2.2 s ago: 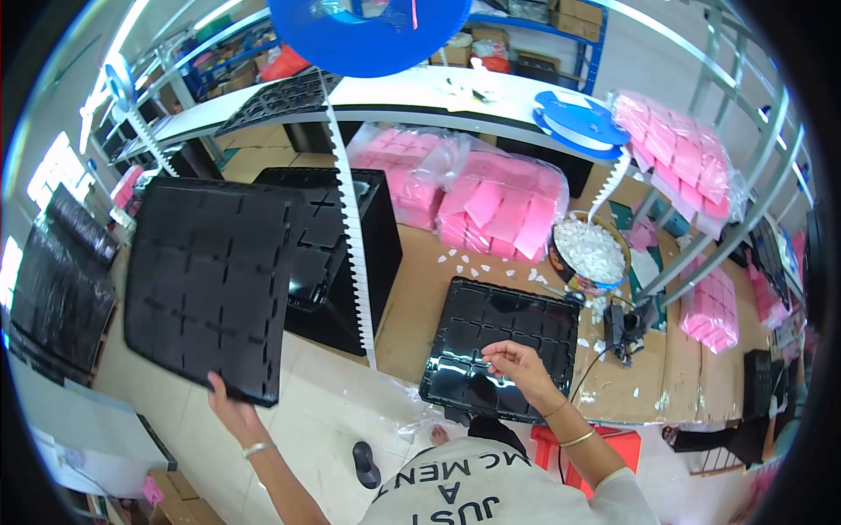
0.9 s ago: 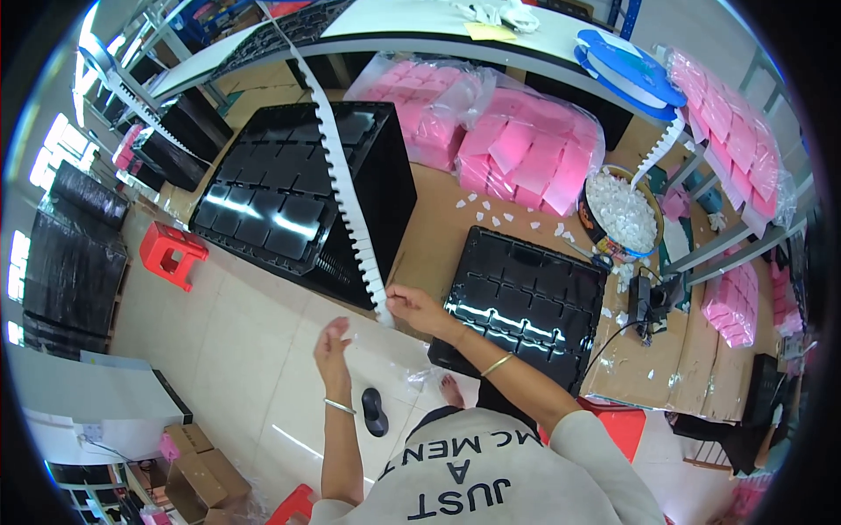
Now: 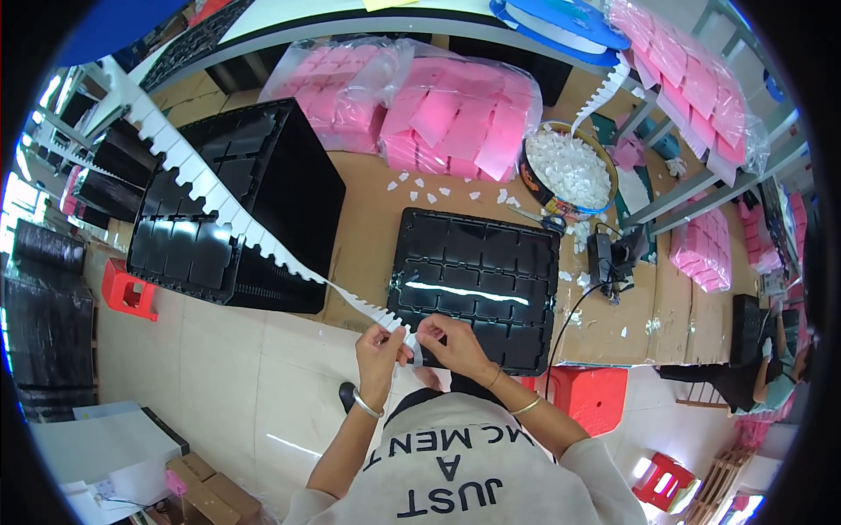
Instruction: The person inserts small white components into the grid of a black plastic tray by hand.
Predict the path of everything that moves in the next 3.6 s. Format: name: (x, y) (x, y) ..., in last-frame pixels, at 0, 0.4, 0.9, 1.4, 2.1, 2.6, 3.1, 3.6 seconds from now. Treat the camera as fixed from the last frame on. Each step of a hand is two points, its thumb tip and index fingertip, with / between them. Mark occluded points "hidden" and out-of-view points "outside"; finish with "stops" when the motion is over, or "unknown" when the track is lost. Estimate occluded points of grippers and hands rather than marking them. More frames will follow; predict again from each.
white notched component strip: (230, 210) (175, 288) (169, 278) (240, 238) (223, 215) (234, 256) (198, 257) (320, 272)
left hand: (402, 327)/(401, 331) (354, 354)/(349, 359) (372, 370)/(367, 376) (388, 357)/(384, 361) (383, 348)/(378, 355) (391, 362)/(394, 361) (375, 378)/(371, 381) (381, 376)/(380, 378)
right hand: (420, 338)/(422, 332) (436, 249)/(439, 247) (428, 230)/(427, 223) (427, 231)/(427, 227) (408, 336)/(408, 330) (402, 359)/(403, 353) (412, 341)/(414, 339) (411, 336)/(416, 333)

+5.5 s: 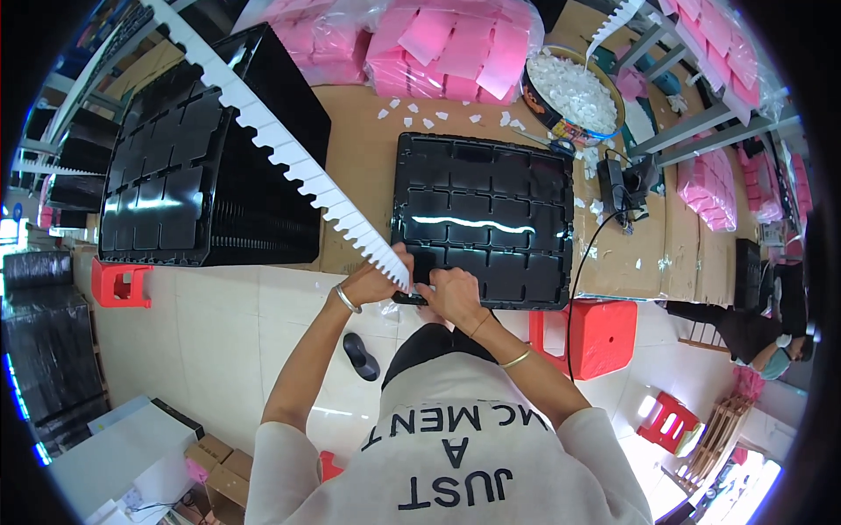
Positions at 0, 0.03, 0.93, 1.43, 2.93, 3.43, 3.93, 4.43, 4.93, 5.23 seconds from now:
white notched component strip: (282, 144) (283, 151) (285, 124) (224, 179) (200, 224) (287, 142) (284, 172) (227, 282) (273, 226) (252, 282)
left hand: (403, 282)/(403, 283) (402, 281)/(404, 284) (406, 287)/(404, 277) (410, 284)/(408, 283) (419, 294)/(418, 290) (464, 310)/(463, 306) (446, 316)/(446, 321) (423, 332)/(421, 330) (440, 323)/(437, 318) (456, 317)/(453, 313)
right hand: (420, 289)/(434, 286) (419, 288)/(434, 286) (430, 281)/(435, 273) (421, 284)/(435, 274) (483, 278)/(474, 290) (473, 310)/(474, 302) (534, 298)/(535, 293) (542, 285)/(545, 282) (547, 292)/(547, 288) (546, 292)/(548, 287)

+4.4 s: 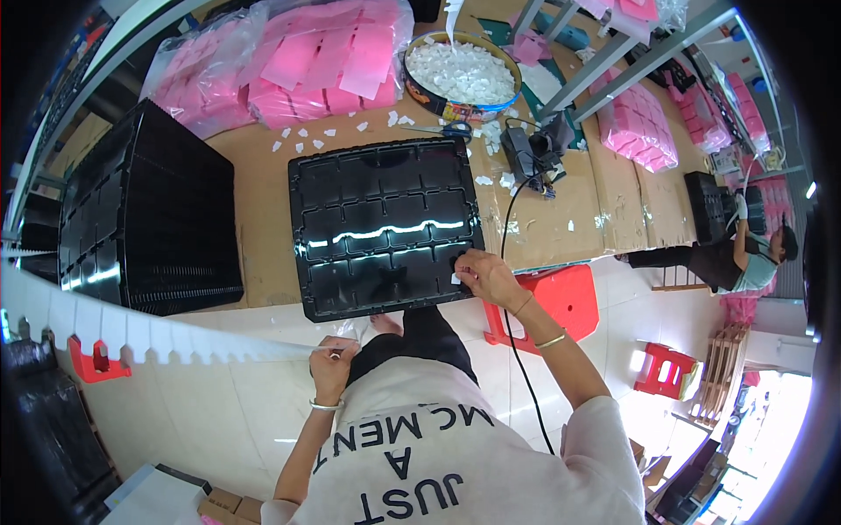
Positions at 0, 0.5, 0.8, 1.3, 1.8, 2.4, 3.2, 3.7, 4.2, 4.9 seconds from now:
white notched component strip: (158, 332) (182, 276) (169, 325) (162, 228) (146, 227) (126, 384) (95, 230) stops
left hand: (355, 345)/(353, 343) (368, 333)/(365, 329) (377, 324)/(374, 321) (395, 310)/(384, 301) (366, 284)/(375, 299) (257, 350)/(258, 352) (278, 337)/(266, 326) (259, 145)/(272, 145) (249, 93)/(257, 97) (289, 110)/(281, 111)
right hand: (461, 273)/(463, 270) (467, 279)/(466, 275) (460, 280)/(462, 274) (403, 305)/(401, 296) (405, 282)/(405, 278) (447, 161)/(447, 157) (444, 162)/(443, 158) (467, 97)/(467, 93) (484, 84)/(484, 84) (375, 85)/(367, 89)

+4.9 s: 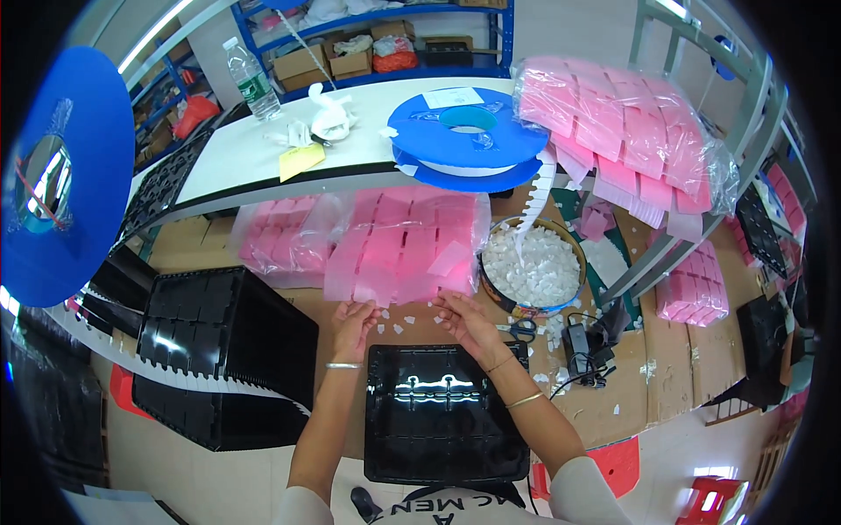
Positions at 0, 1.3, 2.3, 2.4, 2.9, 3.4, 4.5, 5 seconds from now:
pink slotted foam sheet: (401, 252) (440, 393) (445, 408) stops
left hand: (371, 301)/(364, 298) (382, 445)/(383, 443) (381, 462)/(381, 460) (375, 463)/(372, 460) (409, 393)/(396, 368) (384, 361)/(357, 341) (395, 475)/(399, 454) (388, 450)/(363, 423)
right hand: (449, 294)/(441, 295) (506, 440)/(507, 424) (509, 461)/(509, 448) (509, 461)/(509, 447) (477, 392)/(489, 367) (506, 359)/(529, 337) (495, 465)/(494, 460) (503, 447)/(531, 420)

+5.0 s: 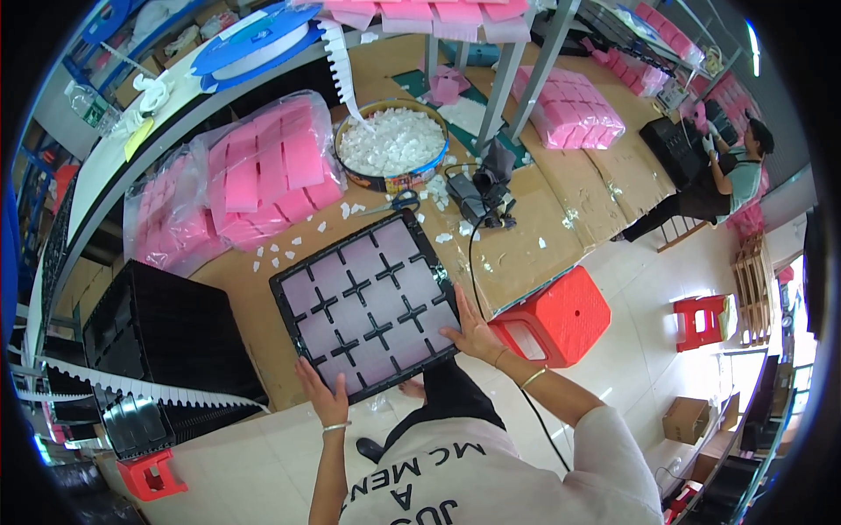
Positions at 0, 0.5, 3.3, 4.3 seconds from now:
white notched component strip: (151, 390) (151, 390) (151, 390) (156, 340)
left hand: (339, 375)/(302, 358) (327, 385)/(300, 351) (145, 400)/(121, 396) (315, 389)/(297, 362)
right hand: (446, 323)/(458, 284) (455, 320)/(458, 279) outside (329, 383)/(318, 337)

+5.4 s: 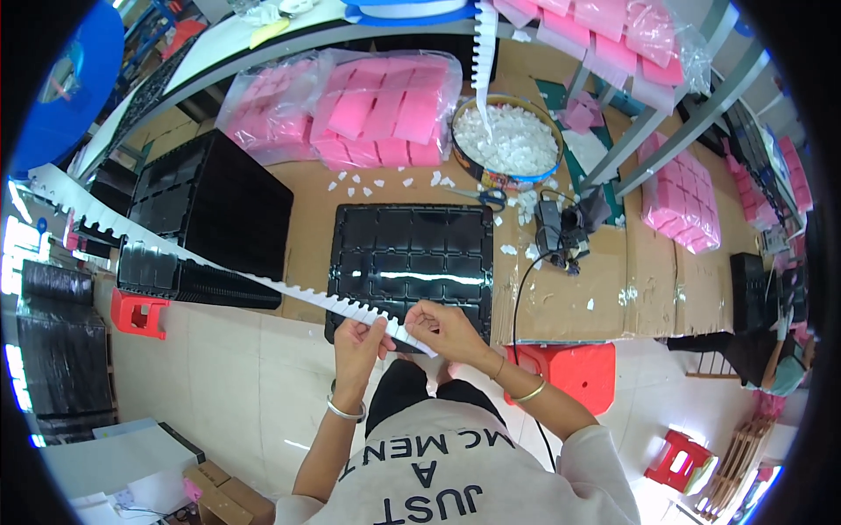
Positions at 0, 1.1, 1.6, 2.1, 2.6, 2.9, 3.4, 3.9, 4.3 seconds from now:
white notched component strip: (223, 269) (209, 221) (160, 347) (178, 373) (170, 290) (182, 276) (187, 252) (165, 359) (196, 293)
left hand: (383, 319)/(384, 322) (347, 304)/(350, 309) (336, 350)/(333, 352) (345, 333)/(343, 335) (336, 329)/(333, 332) (326, 318)/(330, 319) (331, 329)/(334, 329) (316, 358)/(314, 362) (317, 342)/(315, 348)
right hand: (409, 328)/(410, 324) (358, 289)/(360, 287) (367, 221)/(363, 216) (369, 219)/(370, 217) (362, 219)/(363, 217) (348, 305)/(342, 303) (341, 324)/(342, 322) (359, 324)/(361, 323) (348, 327)/(348, 314)

